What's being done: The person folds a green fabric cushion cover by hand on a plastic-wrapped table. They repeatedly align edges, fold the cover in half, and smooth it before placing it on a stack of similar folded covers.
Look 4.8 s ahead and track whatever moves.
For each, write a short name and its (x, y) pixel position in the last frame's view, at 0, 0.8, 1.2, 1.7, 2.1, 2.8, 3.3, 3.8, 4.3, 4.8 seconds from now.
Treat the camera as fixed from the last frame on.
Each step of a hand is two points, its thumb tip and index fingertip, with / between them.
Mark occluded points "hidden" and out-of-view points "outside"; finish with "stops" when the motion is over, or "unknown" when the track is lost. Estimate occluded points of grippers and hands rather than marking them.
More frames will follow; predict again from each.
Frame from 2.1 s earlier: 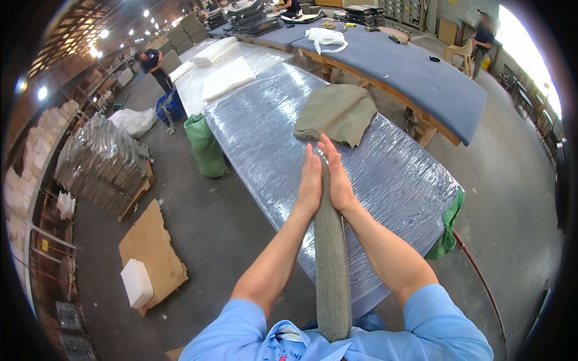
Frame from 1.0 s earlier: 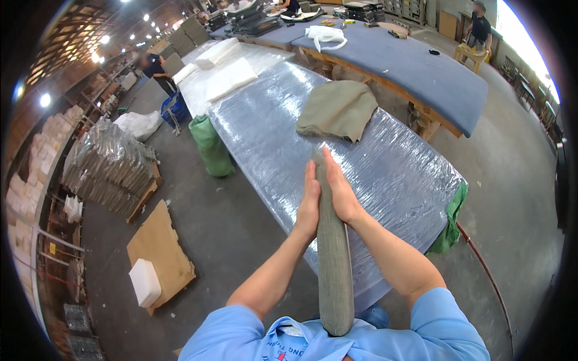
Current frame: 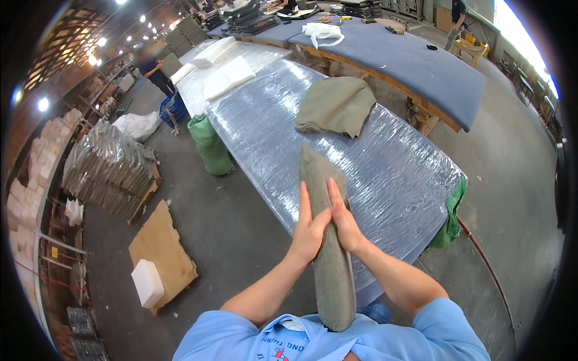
green fabric-covered cushion: (331, 245) (317, 222) (334, 228) (395, 249) (367, 235) (373, 250) (370, 253) (363, 243) (374, 242) (386, 240)
left hand: (325, 209)/(305, 184) (301, 165)/(300, 151) (292, 175)/(284, 158) (329, 247)/(337, 235) (301, 230)/(308, 222) (312, 262)/(322, 245) (314, 261)/(319, 246) (306, 248)/(315, 246) (330, 276)/(317, 253) (326, 270)/(319, 259)
right hand: (338, 202)/(330, 181) (303, 273)/(307, 227) (369, 287)/(370, 238) (458, 191)/(456, 183) (428, 158)/(427, 155) (426, 195)/(430, 182) (338, 272)/(330, 244) (327, 268)/(321, 246) (326, 271)/(325, 252) (329, 274)/(328, 256)

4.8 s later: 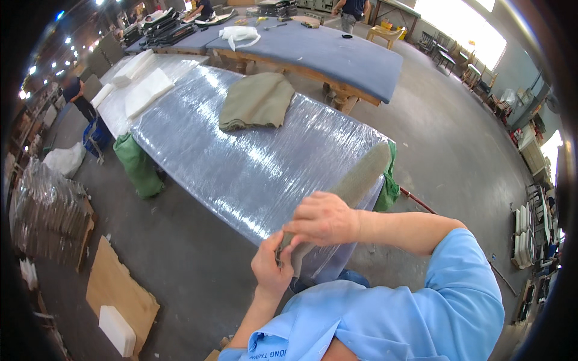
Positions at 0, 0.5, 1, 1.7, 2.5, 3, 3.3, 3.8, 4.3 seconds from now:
green fabric-covered cushion: (341, 197) (338, 200) (342, 201) (332, 199) (325, 190) (334, 195) (338, 199) stops
left hand: (293, 243)/(283, 235) (303, 236)/(290, 225) (296, 238)/(294, 237) (303, 246)/(282, 226) (295, 231)/(280, 223) (301, 239)/(290, 233) (303, 243)/(292, 235) (317, 248)/(302, 227) (312, 238)/(300, 227)
right hand: (299, 243)/(292, 227) (312, 241)/(303, 214) (312, 245)/(313, 223) (306, 245)/(289, 218) (291, 233)/(293, 214) (302, 237)/(304, 222) (324, 231)/(317, 209) (320, 223)/(322, 212) (321, 234)/(310, 215)

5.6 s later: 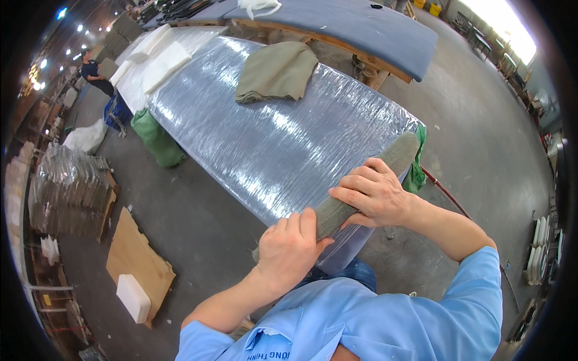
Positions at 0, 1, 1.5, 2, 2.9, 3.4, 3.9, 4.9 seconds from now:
green fabric-covered cushion: (348, 200) (348, 202) (330, 234) (331, 241) (317, 208) (301, 210) (307, 212) (308, 217)
left hand: (324, 242)/(310, 215) (313, 244)/(292, 226) (297, 244)/(242, 246) (270, 240)/(237, 237) (296, 184)/(257, 177) (282, 171)/(252, 158) (287, 188)/(261, 168) (288, 187)/(272, 152)
right hand: (345, 226)/(335, 192) (342, 222)/(341, 200) (307, 209)/(290, 203) (275, 225)/(243, 221) (294, 162)/(269, 156) (287, 162)/(269, 148) (259, 147)/(247, 135) (269, 143)/(247, 139)

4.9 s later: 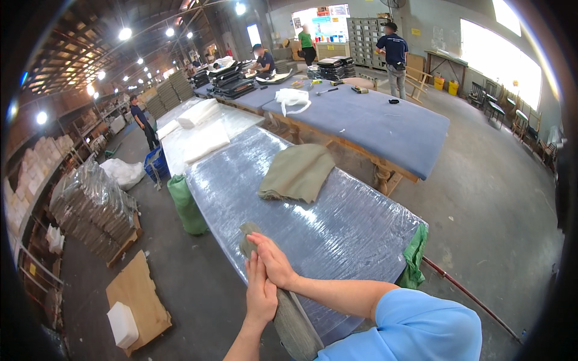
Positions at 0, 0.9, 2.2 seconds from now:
green fabric-covered cushion: (282, 302) (277, 296) (275, 284)
left hand: (270, 278)/(263, 251) (257, 236)/(258, 217) (235, 228)/(239, 226)
right hand: (261, 244)/(249, 237) (249, 259)/(257, 231) (247, 203)/(253, 220)

